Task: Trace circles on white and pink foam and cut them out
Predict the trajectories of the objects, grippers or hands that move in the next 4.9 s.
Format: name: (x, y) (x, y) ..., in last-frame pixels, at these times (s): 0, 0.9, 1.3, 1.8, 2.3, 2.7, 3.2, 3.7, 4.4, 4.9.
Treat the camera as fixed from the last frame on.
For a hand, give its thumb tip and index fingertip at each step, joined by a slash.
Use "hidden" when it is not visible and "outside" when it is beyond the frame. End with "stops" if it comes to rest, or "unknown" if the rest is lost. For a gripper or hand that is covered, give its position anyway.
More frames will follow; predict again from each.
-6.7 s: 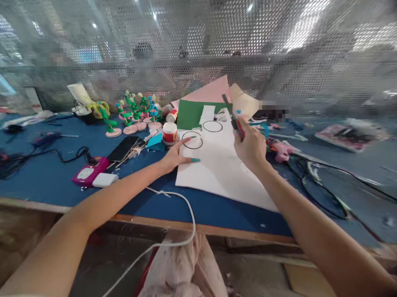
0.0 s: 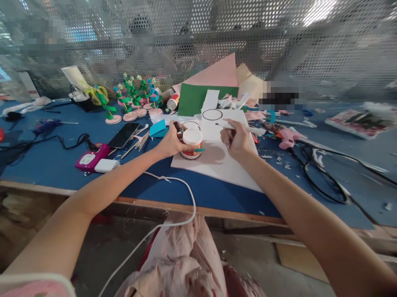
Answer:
white marker pen: (233, 130) (216, 171) (206, 168) (215, 162) (221, 143) (219, 136) (211, 125) (223, 142) (219, 158) (209, 177)
right hand: (228, 117)/(231, 130) (197, 165)/(204, 175) (189, 165)/(195, 172) (197, 158)/(208, 168) (206, 144)/(210, 149) (210, 138)/(211, 141) (198, 132)/(204, 132) (210, 142)/(214, 146) (197, 151)/(212, 165) (193, 169)/(198, 176)

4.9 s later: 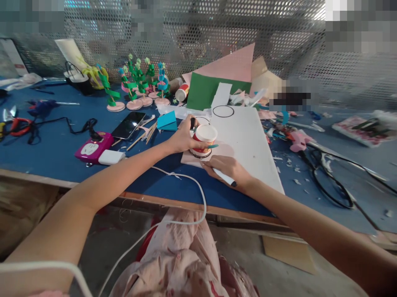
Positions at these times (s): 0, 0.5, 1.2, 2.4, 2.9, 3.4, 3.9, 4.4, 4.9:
white marker pen: (222, 176) (199, 170) (255, 131) hidden hidden hidden (216, 117) (232, 126) (222, 118)
right hand: (205, 167)/(209, 174) (192, 161)/(191, 166) (236, 120)/(243, 134) unknown

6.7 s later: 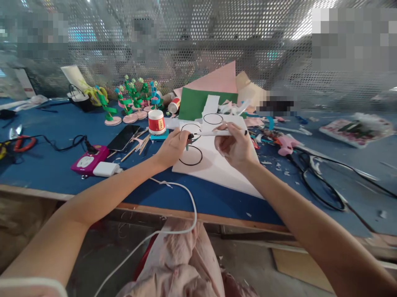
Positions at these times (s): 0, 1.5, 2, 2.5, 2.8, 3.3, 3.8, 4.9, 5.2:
white foam sheet: (222, 152) (222, 152) (228, 138) (218, 121) (220, 140) (217, 132) (220, 138) stops
red utility knife: hidden hidden hidden (275, 107) (289, 104) (239, 161) (238, 161) (231, 157) (233, 161)
white marker pen: (226, 133) hidden hidden hidden (171, 132) stops
left hand: (187, 139)/(190, 139) (185, 139)/(174, 136) (201, 161)/(177, 112) (193, 146)/(179, 109) (198, 173)/(188, 127) (201, 172)/(184, 127) (193, 141)/(185, 129) (203, 137)/(213, 130) (203, 138)/(213, 132)
right hand: (226, 123)/(220, 130) (247, 142)/(249, 140) unknown

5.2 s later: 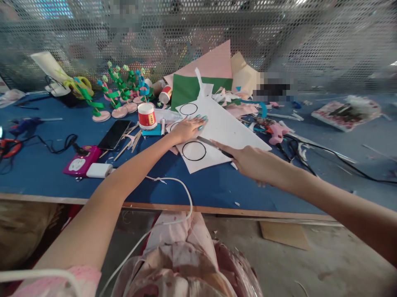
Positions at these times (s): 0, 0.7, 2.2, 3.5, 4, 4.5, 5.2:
red utility knife: (225, 153) (228, 159) (224, 157) hidden (263, 129) (231, 133) (196, 138)
left hand: (196, 129)/(206, 122) (197, 129)/(206, 121) (197, 128)/(206, 122) (196, 128)/(206, 120) (216, 175)/(228, 158) (199, 173)/(220, 170) (203, 175)/(215, 159)
right hand: (242, 162)/(217, 141) (252, 178)/(221, 147) (234, 165)/(220, 145) unknown

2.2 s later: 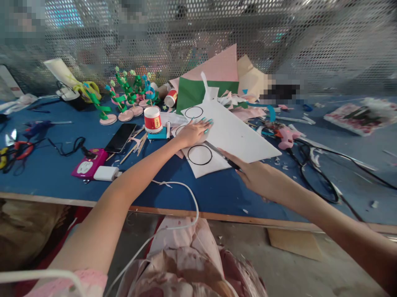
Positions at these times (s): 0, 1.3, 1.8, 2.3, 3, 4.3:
red utility knife: (231, 162) hidden (272, 134) (238, 138) (202, 142) hidden
left hand: (203, 132)/(212, 125) (202, 131)/(212, 124) (223, 181)/(235, 164) (206, 178)/(227, 175) (209, 180)/(222, 164) (209, 181)/(221, 165)

